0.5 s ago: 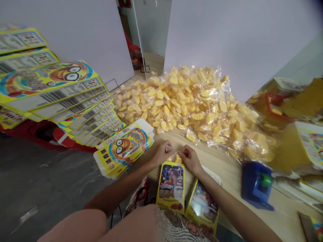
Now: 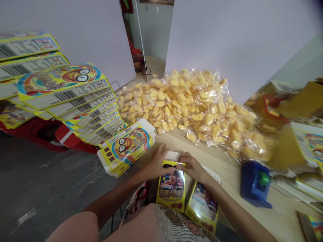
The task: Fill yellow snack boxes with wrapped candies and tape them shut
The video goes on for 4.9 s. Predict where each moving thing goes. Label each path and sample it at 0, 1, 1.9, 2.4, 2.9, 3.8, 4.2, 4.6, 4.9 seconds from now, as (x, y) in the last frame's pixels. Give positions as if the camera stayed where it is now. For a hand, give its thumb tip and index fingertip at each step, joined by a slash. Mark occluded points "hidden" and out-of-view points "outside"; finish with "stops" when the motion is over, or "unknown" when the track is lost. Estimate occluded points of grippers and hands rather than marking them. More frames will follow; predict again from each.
yellow snack box: (172, 184) (164, 229) (162, 230) (159, 234) (157, 237) (214, 207) (213, 206) (201, 210) (195, 210)
left hand: (175, 171)/(175, 156) (164, 212)/(161, 185) (158, 202)/(157, 200) (157, 202)/(159, 198) (155, 211)/(159, 207) (218, 184)/(214, 172) (223, 184)/(218, 172) (219, 199)/(220, 191) (214, 201)/(215, 193)
right hand: (176, 166)/(180, 171) (167, 213)/(164, 195) (179, 205)/(182, 201) (171, 204)/(173, 200) (173, 207)/(172, 209) (267, 190)/(259, 188) unknown

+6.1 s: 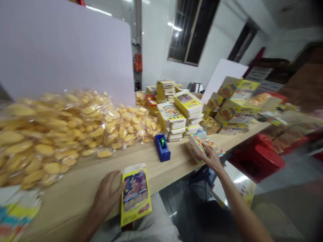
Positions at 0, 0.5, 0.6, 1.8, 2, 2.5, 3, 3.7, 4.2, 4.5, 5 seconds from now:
yellow snack box: (135, 194) (135, 196) (126, 209) outside outside outside outside (116, 228) (110, 224) (108, 222) (104, 233)
left hand: (128, 180)/(124, 171) (130, 186)/(126, 177) (123, 196)/(118, 182) (107, 225)/(107, 221) (105, 229)/(107, 219) (99, 226)/(101, 230) (107, 226)/(112, 217) (120, 203)/(119, 197) (117, 198)/(117, 191) (120, 197)/(120, 189) (120, 205)/(124, 192)
right hand: (201, 151)/(204, 142) (141, 180)/(141, 174) (136, 186)/(137, 177) (130, 212)/(131, 205) (127, 213)/(127, 205) (116, 215)/(123, 215) (126, 214)/(127, 212) (168, 158)/(169, 155) (168, 152)/(169, 153) (169, 161)/(170, 163) (129, 194)/(135, 193)

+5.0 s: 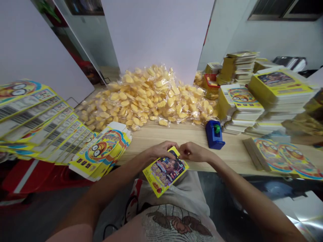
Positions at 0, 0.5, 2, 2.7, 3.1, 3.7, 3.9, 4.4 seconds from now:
yellow snack box: (166, 171) (169, 163) hidden hidden hidden (289, 154) stops
yellow snack box: (101, 148) (101, 148) (101, 148) (102, 150) (118, 145) (169, 180) (167, 178) (164, 184)
left hand: (176, 161)/(177, 154) (174, 151)/(174, 143) (113, 154)/(101, 139) (115, 156)/(99, 134) (132, 151)/(109, 123) (166, 174)/(164, 155) (164, 164)/(163, 151) (159, 164)/(162, 156)
right hand: (181, 157)/(185, 158) (189, 152)/(177, 150) (182, 148)/(182, 140) (104, 137)/(108, 135) (136, 146)/(139, 135) (184, 169)/(180, 160) (181, 164)/(178, 155) (175, 167)/(174, 161)

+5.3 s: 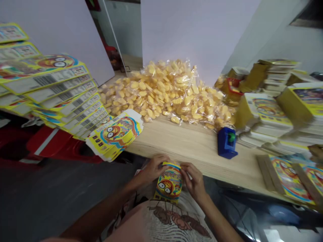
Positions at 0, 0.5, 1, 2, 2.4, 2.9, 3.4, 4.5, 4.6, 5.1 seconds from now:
yellow snack box: (169, 182) (173, 167) (171, 164) (163, 174) (184, 138) (180, 143) stops
yellow snack box: (116, 132) (116, 132) (116, 132) (116, 132) (118, 138) (118, 139) (128, 126) (174, 188) stops
left hand: (169, 167)/(172, 164) (182, 145)/(184, 146) (185, 144)/(185, 144) (184, 158)/(185, 157) (138, 129)/(130, 112) (127, 140)/(117, 121) (132, 136)/(113, 109) (173, 170)/(176, 168) stops
right hand: (182, 173)/(177, 170) (236, 145)/(235, 148) unknown

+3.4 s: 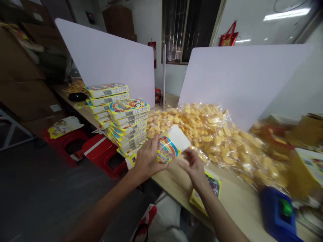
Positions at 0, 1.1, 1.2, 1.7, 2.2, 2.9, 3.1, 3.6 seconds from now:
yellow snack box: (163, 151) outside outside outside (201, 218) (193, 204) (193, 209) (192, 224)
left hand: (167, 162)/(161, 135) (203, 218)/(205, 217) (201, 215)/(203, 215) (204, 216)/(204, 215) (207, 191)/(208, 188) (214, 186)/(214, 185) (219, 198)/(218, 197) (219, 211)/(221, 211)
right hand: (178, 157)/(182, 149) (224, 233)/(219, 231) (222, 229)/(219, 230) (223, 231)/(220, 233) (305, 226)/(300, 229) (280, 225)/(275, 230) (230, 209)/(232, 217) (217, 218)/(203, 207)

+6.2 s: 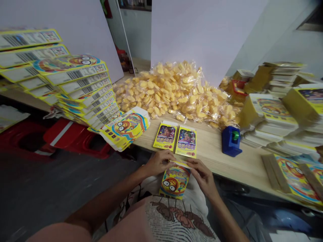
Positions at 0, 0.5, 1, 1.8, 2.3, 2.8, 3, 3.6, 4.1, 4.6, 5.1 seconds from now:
yellow snack box: (175, 180) (176, 180) (176, 180) (187, 173) (173, 159) (171, 156) (172, 157) (177, 159) (207, 147) stops
yellow snack box: (126, 126) (126, 126) (126, 126) (126, 126) (126, 126) (126, 126) (126, 126) (126, 126) (127, 129) (126, 131) (140, 120)
left hand: (176, 165)/(177, 163) (175, 161)/(176, 164) (177, 166)/(178, 164) (184, 152)/(187, 146) (181, 140)/(182, 138) (187, 138)/(189, 137) (190, 144)/(192, 144) (195, 149)/(199, 141) (134, 130)/(126, 112) (136, 133)/(126, 114) (148, 130)/(135, 102)
right hand: (190, 170)/(187, 166) (191, 166)/(190, 169) (190, 173)/(189, 170) (213, 161)/(216, 153) (236, 141)/(235, 144) unknown

